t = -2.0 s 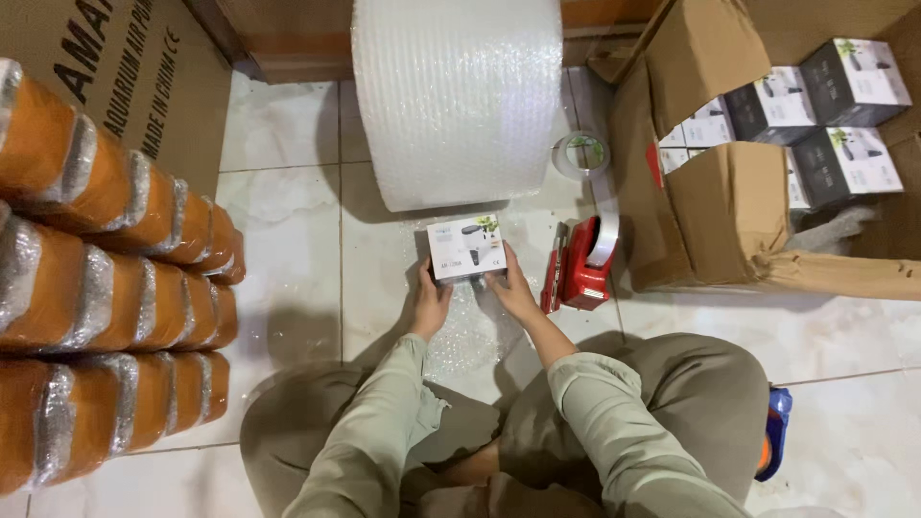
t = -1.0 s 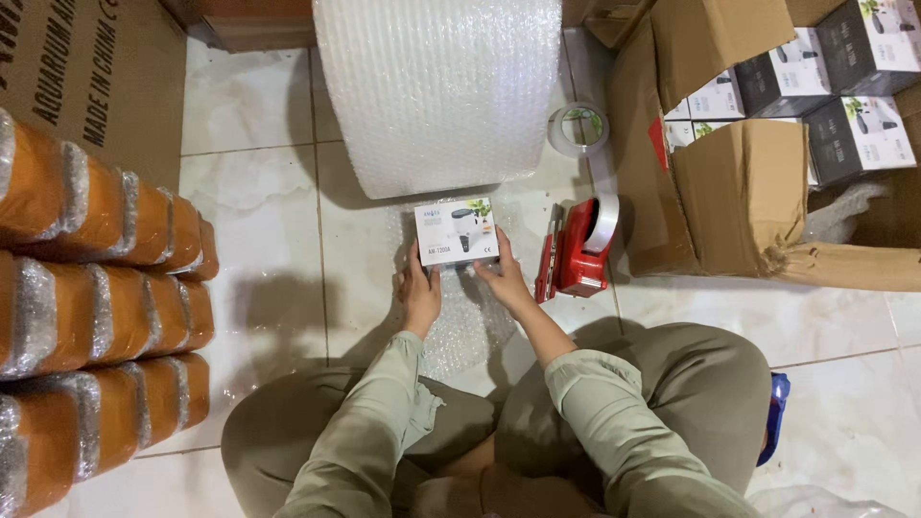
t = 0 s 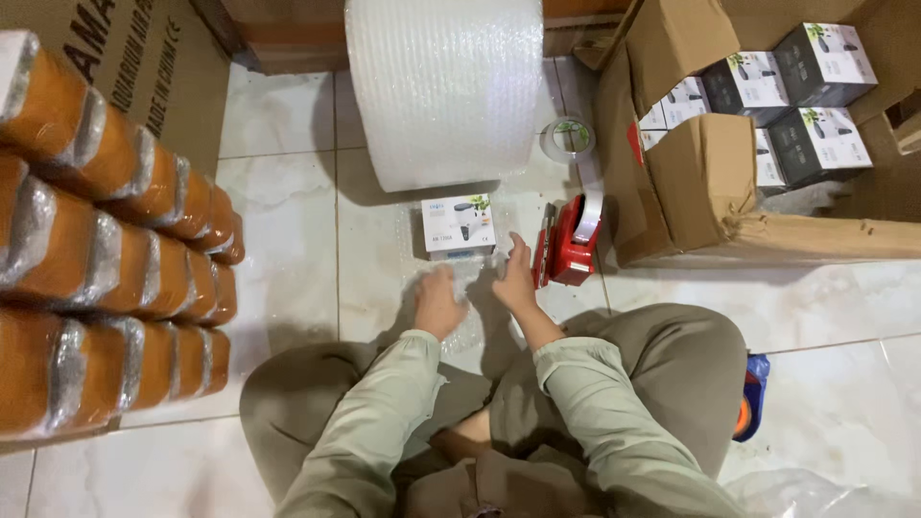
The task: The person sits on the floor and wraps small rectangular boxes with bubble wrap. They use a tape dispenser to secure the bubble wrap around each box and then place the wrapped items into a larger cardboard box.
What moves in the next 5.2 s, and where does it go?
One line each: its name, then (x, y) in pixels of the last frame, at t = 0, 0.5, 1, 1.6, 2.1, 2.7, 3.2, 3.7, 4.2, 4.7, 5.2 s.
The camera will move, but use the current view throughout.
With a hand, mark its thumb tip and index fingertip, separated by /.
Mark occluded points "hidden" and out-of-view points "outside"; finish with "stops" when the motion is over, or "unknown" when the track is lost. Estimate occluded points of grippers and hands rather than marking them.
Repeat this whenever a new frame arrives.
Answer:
small white product box: (458, 226) (458, 226) (458, 226) (458, 226) (473, 289) (470, 287) (474, 294) (468, 284) (470, 291) stops
large bubble wrap roll: (445, 86) (445, 86) (445, 86) (461, 150) (467, 152) (460, 148) (456, 130) (464, 134) stops
bubble wrap sheet: (463, 281) (465, 277) (458, 286) (477, 325) (475, 289) (470, 281) (475, 291) (464, 322) (469, 332) stops
left hand: (464, 303)/(451, 281) (461, 313)/(456, 298) (451, 313)/(459, 316) (469, 356)/(469, 364) (451, 273)/(456, 275) (451, 256)/(457, 247) (474, 284)/(474, 287) (496, 413)/(492, 412) (499, 408)/(492, 405) stops
right hand: (501, 284)/(511, 232) (482, 308)/(472, 290) (489, 329)/(482, 283) (505, 350)/(505, 353) (496, 268)/(494, 266) (492, 259)/(489, 258) (485, 249)/(472, 216) (476, 296)/(443, 256) (486, 315)/(447, 264) (488, 325)/(447, 269) (482, 329)/(447, 269)

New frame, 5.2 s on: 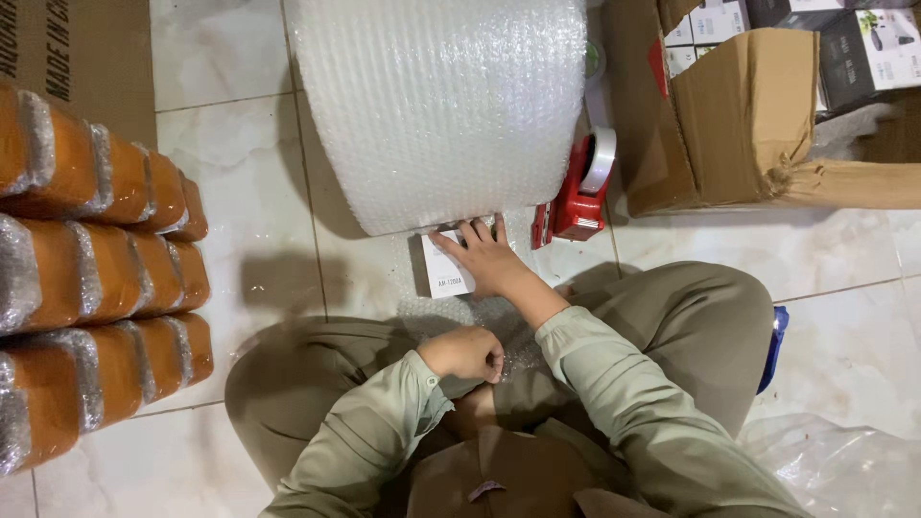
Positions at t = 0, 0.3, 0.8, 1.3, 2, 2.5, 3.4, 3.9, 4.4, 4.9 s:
small white product box: (462, 262) (461, 258) (461, 258) (457, 257) (470, 257) (467, 256) (468, 261) (461, 261) (467, 263) (480, 301)
bubble wrap sheet: (460, 309) (465, 280) (461, 255) (457, 255) (458, 253) (461, 256) (461, 256) (464, 259) (461, 260) (463, 295)
left hand: (501, 379)/(494, 374) (478, 301)/(487, 299) (441, 238)/(445, 227) (426, 232)/(430, 226) (461, 235)/(465, 222) (421, 225)/(431, 219) (465, 306)/(468, 231) (440, 225)/(450, 222) (454, 211)/(458, 218) (438, 269)/(456, 244)
right hand: (476, 300)/(434, 235) (455, 257)/(460, 250) (487, 227)/(481, 224) (478, 217)/(475, 222) (469, 217)/(470, 214) (466, 220)/(479, 213) (494, 226)/(486, 199) (471, 291)/(447, 226) (477, 297)/(454, 234) (483, 314)/(458, 267)

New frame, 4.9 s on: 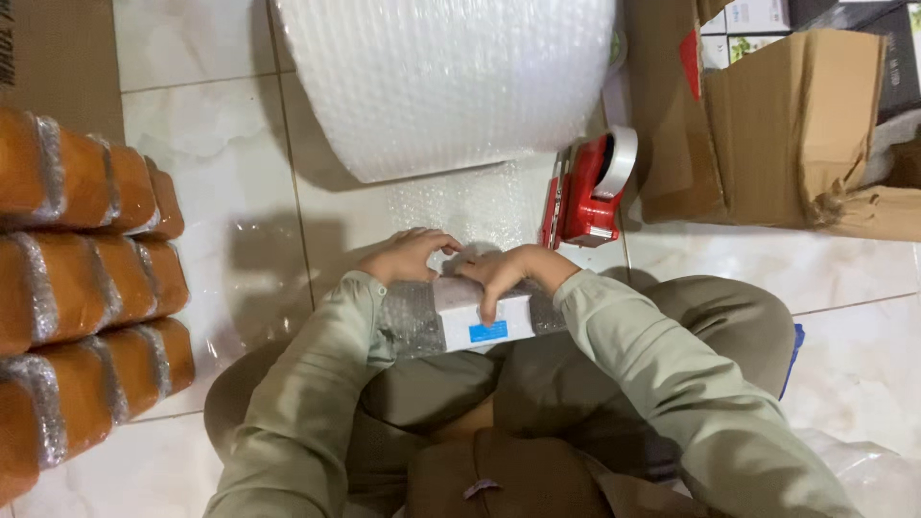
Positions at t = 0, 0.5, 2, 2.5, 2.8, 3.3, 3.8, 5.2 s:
small white product box: (481, 309) (480, 308) (466, 247) (472, 280) (473, 289) (475, 263) (472, 227) (472, 296)
bubble wrap sheet: (463, 308) (466, 308) (465, 249) (471, 283) (472, 293) (469, 266) (465, 229) (468, 300)
left hand: (437, 278)/(457, 250) (459, 286)/(444, 282) (441, 203)/(452, 207) (458, 239)/(462, 240) (461, 255)/(459, 258) (461, 221)/(461, 218) (429, 201)/(444, 199) (446, 277)/(468, 257)
right hand: (486, 334)/(458, 276) (479, 310)/(454, 272) (435, 236)/(452, 215) (440, 278)/(460, 250) (439, 323)/(462, 268) (442, 296)/(454, 237) (431, 244)/(449, 203) (482, 339)/(468, 290)

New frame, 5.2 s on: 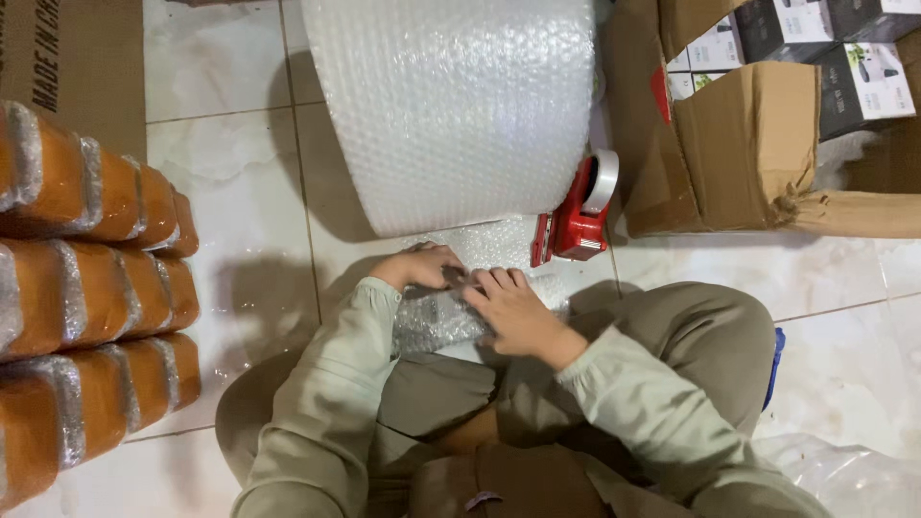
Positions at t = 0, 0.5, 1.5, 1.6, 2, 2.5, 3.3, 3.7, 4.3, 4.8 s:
small white product box: (472, 309) (465, 283) (471, 272) stops
large bubble wrap roll: (452, 109) (452, 109) (445, 68) (435, 51) (436, 39) (452, 66) stops
bubble wrap sheet: (469, 309) (465, 283) (467, 272) (466, 270) stops
red utility knife: (541, 239) (541, 239) (541, 239) (541, 239) (543, 197) (543, 181) (436, 199) (481, 188) (556, 205) (543, 215)
left hand: (448, 289)/(467, 272) (440, 226)/(452, 226) (454, 228)/(450, 234) (454, 231)/(451, 241) (454, 228)/(449, 235) (458, 234)/(455, 183) (459, 237)/(433, 168) (463, 229)/(428, 189) (469, 231)/(438, 197) (452, 228)/(434, 202)
right hand: (484, 345)/(469, 297) (448, 274)/(457, 250) (450, 176)/(450, 144) (442, 126)/(439, 76) (472, 134)/(454, 88) (534, 225)/(535, 204) (460, 227)/(428, 213) (508, 202)/(494, 200) (563, 229)/(568, 220) (443, 246)/(457, 239)

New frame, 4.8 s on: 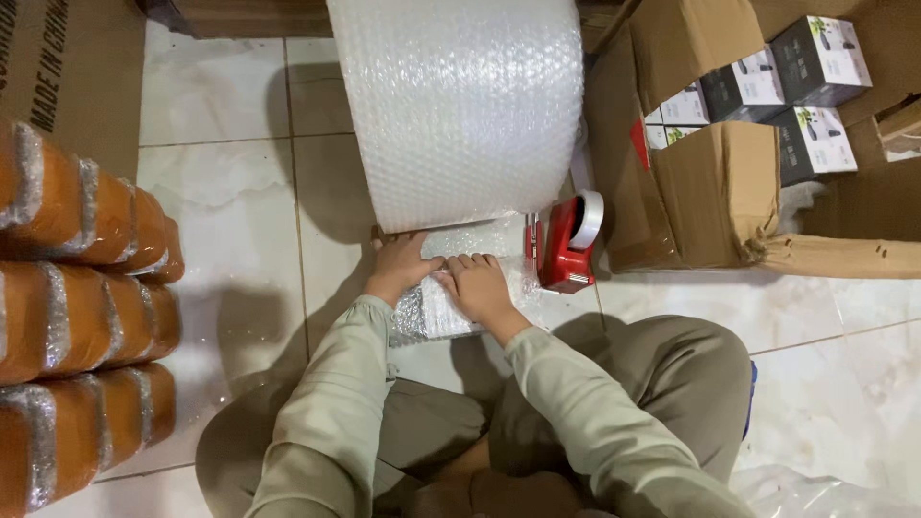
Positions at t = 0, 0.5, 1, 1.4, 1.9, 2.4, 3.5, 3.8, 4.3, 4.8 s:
small white product box: (460, 299) (469, 333) (465, 331) (464, 313) (462, 326) (470, 324) (459, 327) (466, 324) (465, 328) (443, 307)
bubble wrap sheet: (460, 295) (470, 327) (469, 324) (464, 310) (462, 326) (470, 324) (462, 326) (466, 324) (465, 328) (443, 311)
left hand: (447, 260)/(429, 234) (448, 288)/(450, 259) (449, 281)/(452, 283) (459, 301)/(454, 299) (466, 350)/(469, 326) (458, 350)/(467, 350) (451, 356)/(456, 360) (454, 351)/(454, 352) (408, 350)/(401, 341) (436, 333)/(390, 300)
right hand: (437, 277)/(450, 271) (442, 312)/(455, 306) (444, 308)/(459, 297) (451, 328)/(454, 309) (489, 317)/(481, 312) (574, 262)/(575, 264) (463, 337)/(469, 344) (472, 347)/(486, 353) (452, 356)/(436, 329) (456, 315)/(474, 256)

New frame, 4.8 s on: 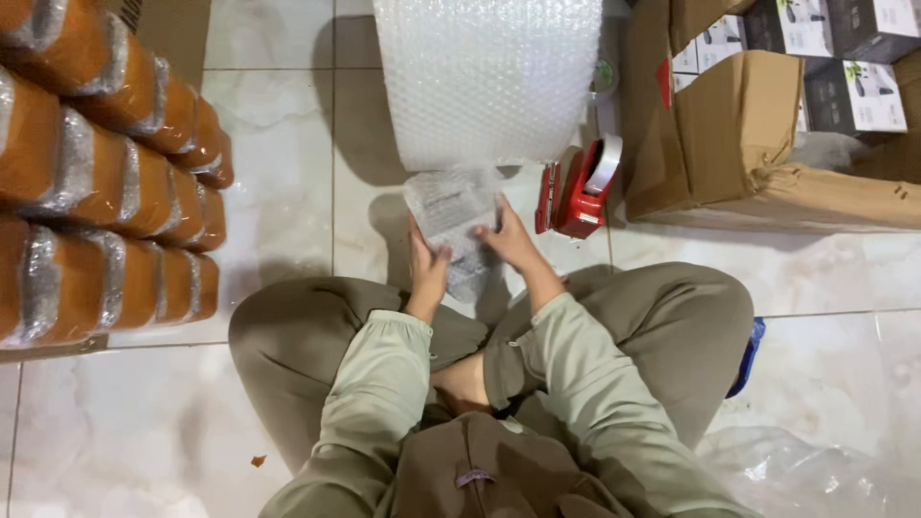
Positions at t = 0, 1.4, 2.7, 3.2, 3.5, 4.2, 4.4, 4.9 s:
small white product box: (456, 223) (477, 240) (467, 225) (481, 236) (481, 239) (477, 238) (477, 239) (461, 233)
bubble wrap sheet: (456, 227) (479, 240) (467, 227) (481, 236) (482, 236) (477, 238) (477, 239) (461, 230)
left hand: (446, 241)/(409, 214) (475, 273)/(430, 215) (463, 222)/(465, 201) (473, 235)/(479, 210) (463, 240)/(483, 228) (463, 236)/(482, 235) (461, 238)/(481, 236) (462, 244)/(473, 249)
right hand: (467, 231)/(490, 183) (539, 237)/(541, 193) (465, 215)/(482, 181) (483, 224)/(487, 228) (568, 199)/(570, 199) (582, 226)/(586, 236) (570, 231)/(565, 238) (472, 227)/(474, 234)

